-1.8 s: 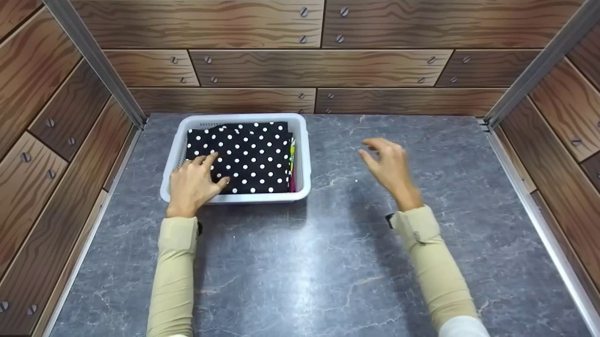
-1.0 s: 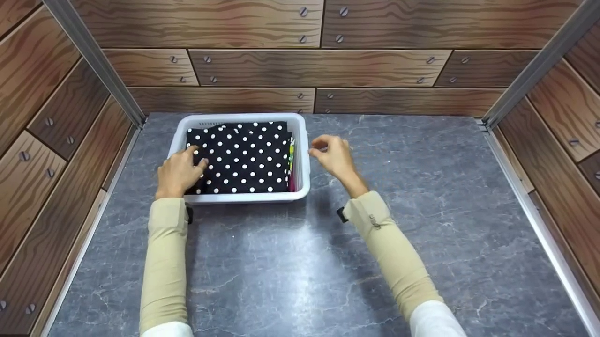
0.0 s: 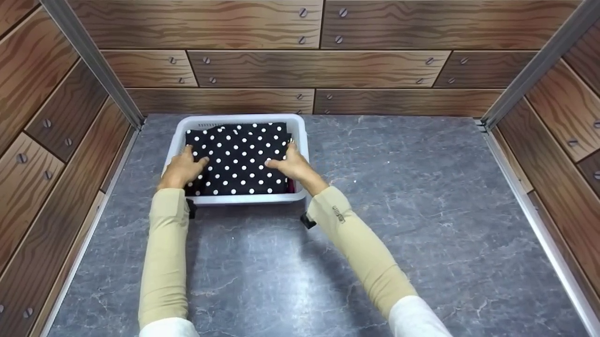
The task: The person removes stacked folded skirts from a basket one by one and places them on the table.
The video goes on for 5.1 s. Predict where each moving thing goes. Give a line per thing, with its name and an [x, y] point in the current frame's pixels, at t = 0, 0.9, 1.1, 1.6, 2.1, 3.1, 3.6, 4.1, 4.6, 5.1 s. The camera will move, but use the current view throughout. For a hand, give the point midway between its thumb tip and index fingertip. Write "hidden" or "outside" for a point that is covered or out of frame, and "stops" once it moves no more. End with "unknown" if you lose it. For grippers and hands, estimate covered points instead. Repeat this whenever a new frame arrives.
black polka-dot skirt: [238, 159] [237, 159] [237, 159] [237, 158] [237, 159] [236, 160] [238, 159] [240, 156] [246, 148] [270, 140]
left hand: [210, 156] [206, 164] [213, 170] [210, 154] [219, 165] [216, 162] [217, 164] [216, 160] [221, 151] [243, 145]
right hand: [289, 157] [287, 167] [280, 169] [283, 162] [288, 159] [286, 153] [276, 166] [285, 163] [292, 156] [317, 150]

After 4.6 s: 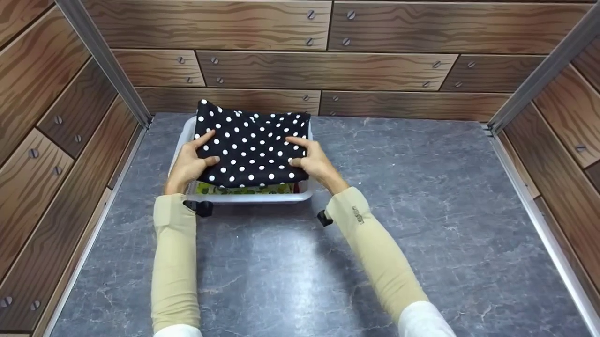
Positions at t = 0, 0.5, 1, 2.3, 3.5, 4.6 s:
black polka-dot skirt: [252, 148] [276, 140] [306, 138] [357, 139] [371, 147] [363, 155]
left hand: [228, 150] [249, 145] [278, 143] [328, 145] [346, 151] [349, 147]
right hand: [298, 157] [323, 151] [352, 152] [399, 153] [408, 156] [407, 152]

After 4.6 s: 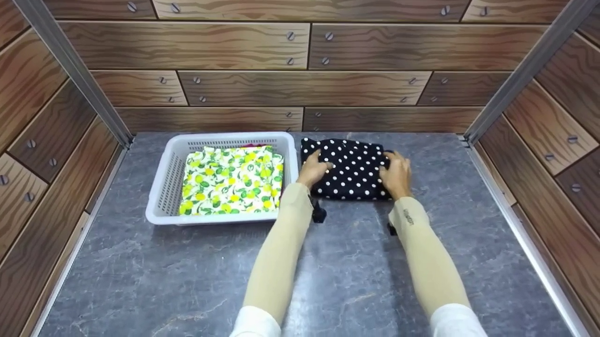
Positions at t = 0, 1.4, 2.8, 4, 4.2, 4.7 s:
left hand: [333, 162] [267, 161] [221, 170] [208, 172] stops
right hand: [389, 165] [329, 160] [278, 176] [277, 180] [278, 181] [272, 183]

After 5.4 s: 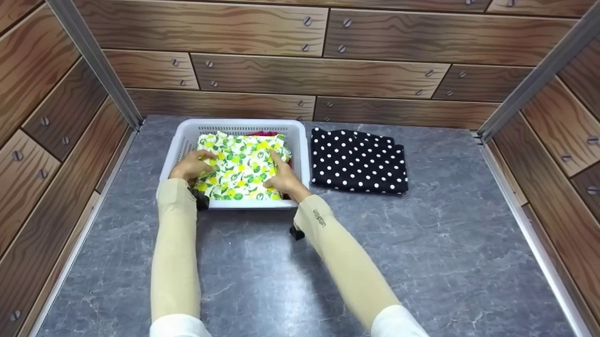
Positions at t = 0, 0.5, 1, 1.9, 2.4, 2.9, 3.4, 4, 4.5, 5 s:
lemon-print skirt: [242, 167] [243, 167] [245, 165] [263, 148] [290, 145] [318, 152] [347, 166] [364, 178] [370, 189] [367, 209]
left hand: [227, 167] [231, 170] [231, 169] [240, 148] [264, 146] [288, 151] [315, 165] [333, 176] [342, 186] [342, 204]
right hand: [278, 172] [276, 178] [282, 169] [309, 151] [336, 152] [361, 161] [390, 176] [406, 190] [411, 199] [407, 218]

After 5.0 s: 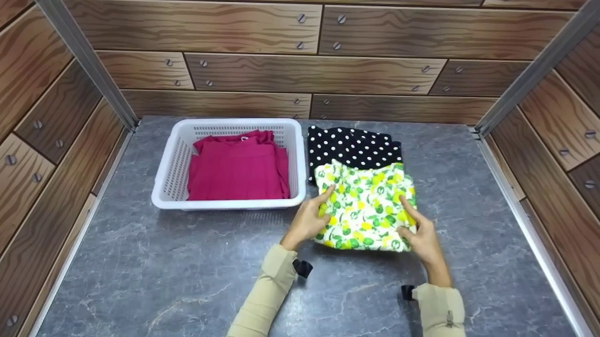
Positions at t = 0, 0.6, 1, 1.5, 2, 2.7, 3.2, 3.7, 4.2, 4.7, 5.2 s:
lemon-print skirt: [365, 207] [358, 217] [356, 203] [356, 199] [357, 203] stops
left hand: [339, 203] [332, 212] [333, 202] [330, 196] [331, 197] [353, 197] [305, 171] [274, 167] [256, 163] [241, 160] [231, 155]
right hand: [405, 216] [398, 225] [395, 213] [393, 207] [395, 210] [382, 188] [352, 169] [343, 161] [326, 154] [308, 152] [292, 154]

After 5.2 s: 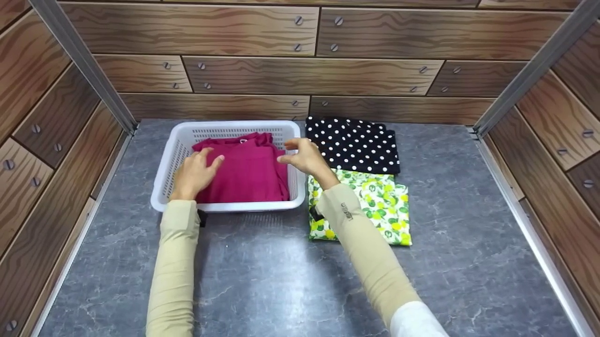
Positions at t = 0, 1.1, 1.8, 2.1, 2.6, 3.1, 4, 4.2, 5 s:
magenta skirt: [238, 169] [237, 170] [240, 171] [240, 172] [240, 172] [239, 171] [247, 157] [256, 150] [301, 143]
left hand: [230, 158] [218, 153] [221, 174] [222, 177] [222, 168] [221, 162] [230, 152] [236, 148] [280, 142]
right hand: [291, 156] [278, 162] [277, 178] [276, 180] [275, 177] [274, 164] [286, 151] [293, 147] [339, 144]

